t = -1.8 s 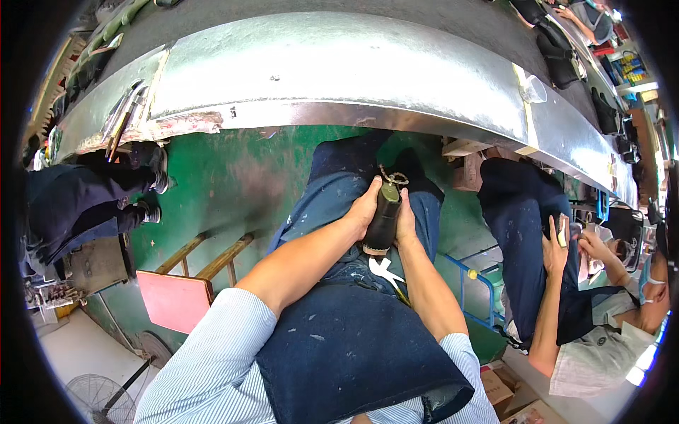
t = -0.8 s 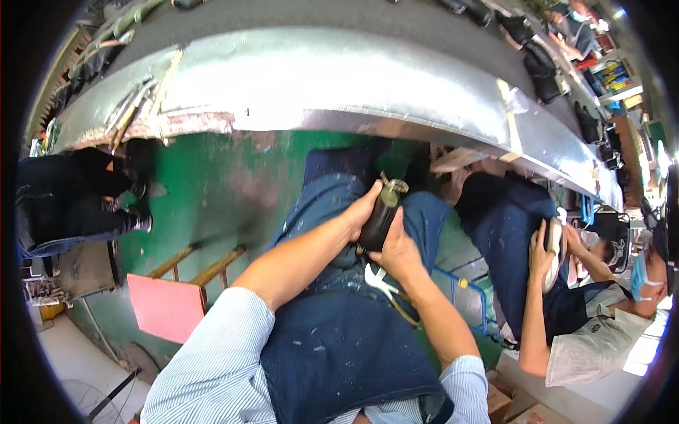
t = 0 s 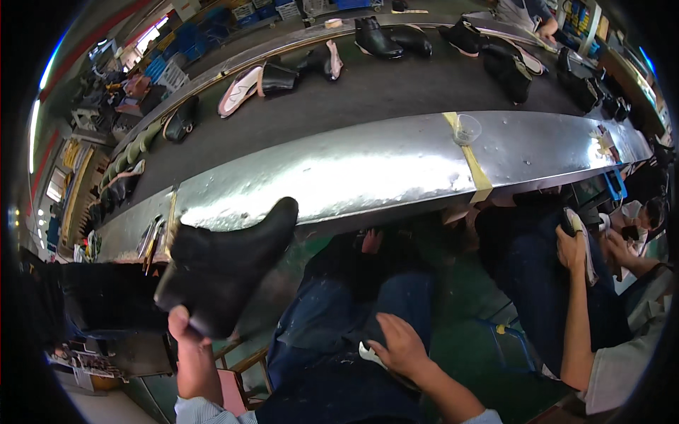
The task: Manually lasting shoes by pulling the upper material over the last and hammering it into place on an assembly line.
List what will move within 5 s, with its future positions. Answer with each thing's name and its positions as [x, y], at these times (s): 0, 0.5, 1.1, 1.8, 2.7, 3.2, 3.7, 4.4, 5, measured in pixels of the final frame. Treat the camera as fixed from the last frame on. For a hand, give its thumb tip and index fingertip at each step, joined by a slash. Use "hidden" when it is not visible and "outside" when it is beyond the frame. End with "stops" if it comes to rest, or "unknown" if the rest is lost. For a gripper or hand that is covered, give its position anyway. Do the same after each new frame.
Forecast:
black ankle boot on a green last: [223, 270] [435, 75] [451, 87] stops
black ankle boot with white insole: [377, 38] [377, 38] [377, 38] [375, 66] [240, 193] [257, 189] [308, 319] [298, 322] [307, 318]
black ankle boot with white insole: [321, 60] [321, 60] [321, 60] [327, 59] [196, 184] [190, 204] stops
metal lasting pliers with yellow handles: [373, 355] hidden hidden hidden [377, 352] [380, 355] [414, 327] [344, 322] [352, 324]
left hand: [177, 310]/[197, 263] [433, 85]/[424, 73] [405, 65]/[395, 46] [357, 74]/[337, 72] [219, 235]/[204, 202] [273, 166]/[266, 141] [305, 318]/[297, 267] [300, 303]/[300, 274] [310, 296]/[307, 271]
right hand: [369, 346]/[377, 319] [400, 331]/[408, 313] [525, 305]/[529, 287] [400, 301]/[407, 294] [391, 365]/[400, 355] [390, 372]/[402, 360] [399, 355]/[400, 338] [345, 348]/[343, 342] [356, 346]/[361, 340]

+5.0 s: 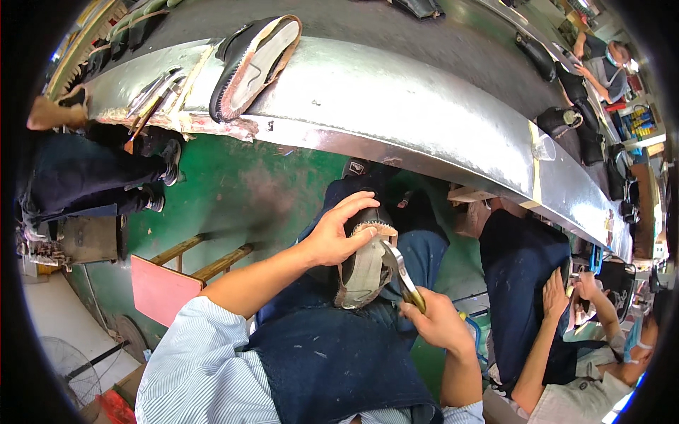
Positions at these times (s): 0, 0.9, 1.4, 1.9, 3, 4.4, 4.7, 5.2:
black ankle boot with white insole: [366, 260] [379, 255] [428, 258] [401, 263] [403, 262] [408, 254] stops
metal lasting pliers with yellow handles: [404, 278] [417, 256] [451, 298] [422, 304] [414, 280] [425, 269] [425, 264] [431, 240]
left hand: [372, 233]/[378, 204] [352, 271]/[356, 223] [399, 283]/[424, 242] [405, 231]/[409, 235] [401, 237]/[406, 239] [406, 252]/[398, 219] [405, 257]/[410, 224] [402, 257]/[418, 239]
right hand: [404, 303]/[406, 296] [392, 276]/[398, 266] [433, 302]/[436, 295] [418, 321]/[410, 312] [407, 297]/[402, 292] [427, 289]/[430, 277] [417, 283]/[412, 280] [434, 252]/[432, 267]

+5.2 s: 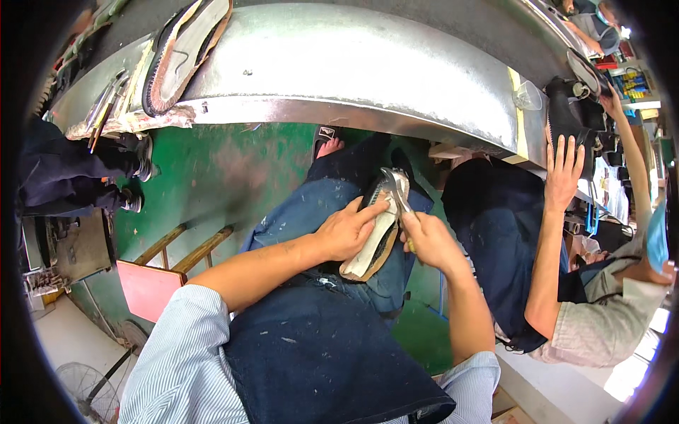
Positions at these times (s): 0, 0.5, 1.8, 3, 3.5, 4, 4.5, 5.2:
black ankle boot with white insole: [375, 225] [375, 225] [379, 224] [383, 234] [371, 238] [371, 237] [367, 238] [383, 229]
metal lasting pliers with yellow handles: [401, 204] [396, 230] [392, 291] [414, 269] [390, 276] [374, 279] [380, 266] [399, 251]
left hand: [372, 225]/[387, 204] [374, 224]/[360, 190] [361, 255]/[353, 211] [347, 251]/[361, 212] [362, 271]/[353, 206] [360, 275]/[346, 208] [348, 224]/[357, 227] [360, 229]/[359, 206]
right hand: [405, 217]/[406, 234] [396, 246]/[401, 245] [395, 314]/[388, 310] [421, 277]/[401, 274] [398, 297]/[405, 272] [380, 303]/[384, 281] [387, 290]/[396, 283] [409, 280]/[417, 251]

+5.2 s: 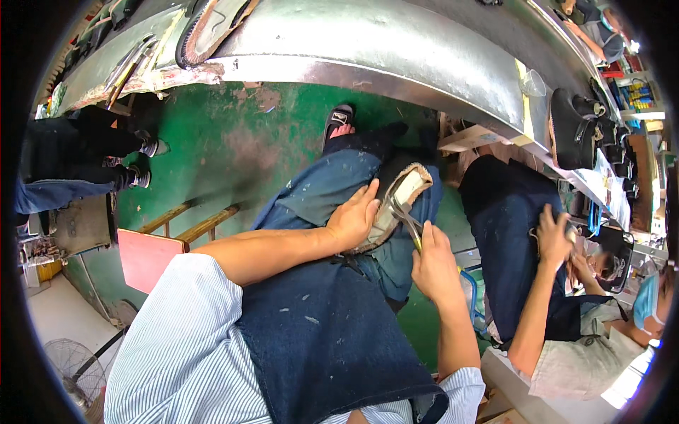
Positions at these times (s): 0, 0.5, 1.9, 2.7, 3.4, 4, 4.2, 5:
black ankle boot with white insole: [395, 205] [396, 204] [387, 207] [399, 191] [339, 211] [342, 218] [342, 217] [417, 197]
metal lasting pliers with yellow handles: [411, 226] [412, 217] [409, 210] [436, 268] [406, 251] [390, 260] [397, 265] [426, 219]
left hand: [373, 202]/[372, 181] [379, 209]/[378, 182] [372, 222]/[374, 193] [376, 214]/[385, 163] [318, 212]/[337, 188] [342, 249]/[359, 210] [349, 245]/[364, 211] [378, 232]/[436, 188]
right hand: [420, 255]/[429, 226] [422, 242]/[430, 214] [406, 229]/[409, 231] [416, 281]/[416, 276] [410, 284]/[405, 274] [410, 289]/[411, 281] [426, 293]/[428, 287] [445, 217]/[411, 185]

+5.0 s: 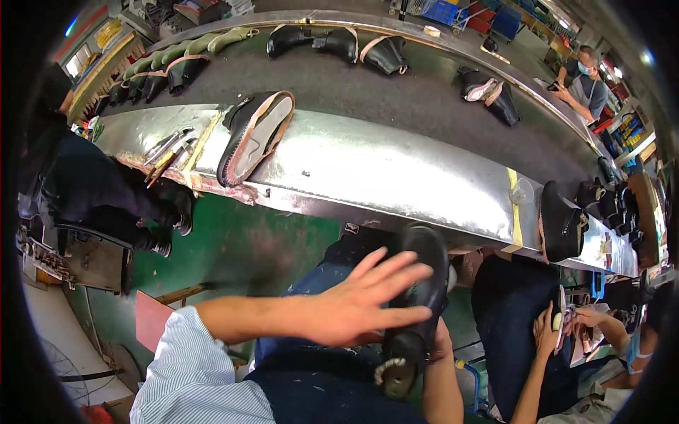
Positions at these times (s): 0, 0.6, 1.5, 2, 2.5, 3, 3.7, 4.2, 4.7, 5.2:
black ankle boot with white insole: [414, 307] [389, 135] [395, 96] stops
black ankle boot with white insole: [255, 136] [255, 136] [237, 142] [303, 217] [372, 318] [366, 315] [369, 311] [383, 307] [382, 317] [385, 317]
metal lasting pliers with yellow handles: [422, 325] [438, 298] [408, 334] [430, 340] [393, 353] [395, 330] [404, 301] [397, 331] [417, 338] [389, 341]
left hand: [376, 342]/[420, 311] [371, 135]/[367, 116] [260, 107]/[249, 111] [284, 213]/[307, 156] [380, 321]/[395, 282] [371, 303]/[385, 273] [374, 290]/[386, 264] [370, 298]/[369, 281] [366, 333]/[379, 305] [363, 346]/[368, 300]
right hand: [434, 325]/[408, 297] [418, 309]/[418, 306] [399, 347]/[410, 343] [410, 355]/[416, 343] [386, 376]/[390, 356] [388, 352]/[389, 342] [399, 332]/[402, 321] [385, 323]/[388, 323] [398, 355]/[403, 344] [405, 359]/[403, 343]

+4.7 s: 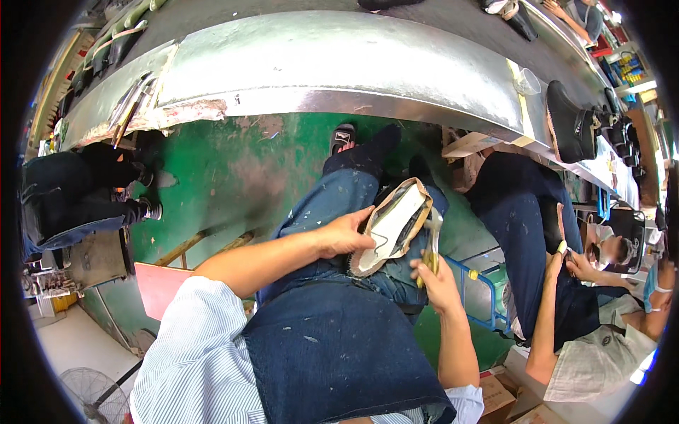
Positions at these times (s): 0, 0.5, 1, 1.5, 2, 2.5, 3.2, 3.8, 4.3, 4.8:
black ankle boot with white insole: [390, 225] [393, 224] [399, 222] [405, 216] [398, 230] [392, 228] [395, 229] [394, 224] stops
metal lasting pliers with yellow handles: [431, 246] [402, 252] [419, 250] [429, 244] [416, 231] [405, 249] [424, 224] [418, 225] [440, 217] [422, 203]
left hand: [376, 245]/[385, 212] [374, 260]/[372, 207] [380, 258]/[371, 207] [389, 262]/[384, 210] [379, 208]/[376, 203] [379, 209]/[385, 209] [395, 230]/[381, 192] [389, 232]/[392, 193] [388, 225]/[399, 199] [388, 231]/[404, 208]
right hand: [413, 267]/[416, 254] [422, 271]/[418, 252] [424, 276]/[425, 249] [437, 272]/[433, 254] [435, 255]/[445, 248] [405, 268]/[408, 258] [436, 246]/[440, 221] [421, 239]/[423, 225] [440, 239]/[438, 244] [425, 217]/[426, 230]

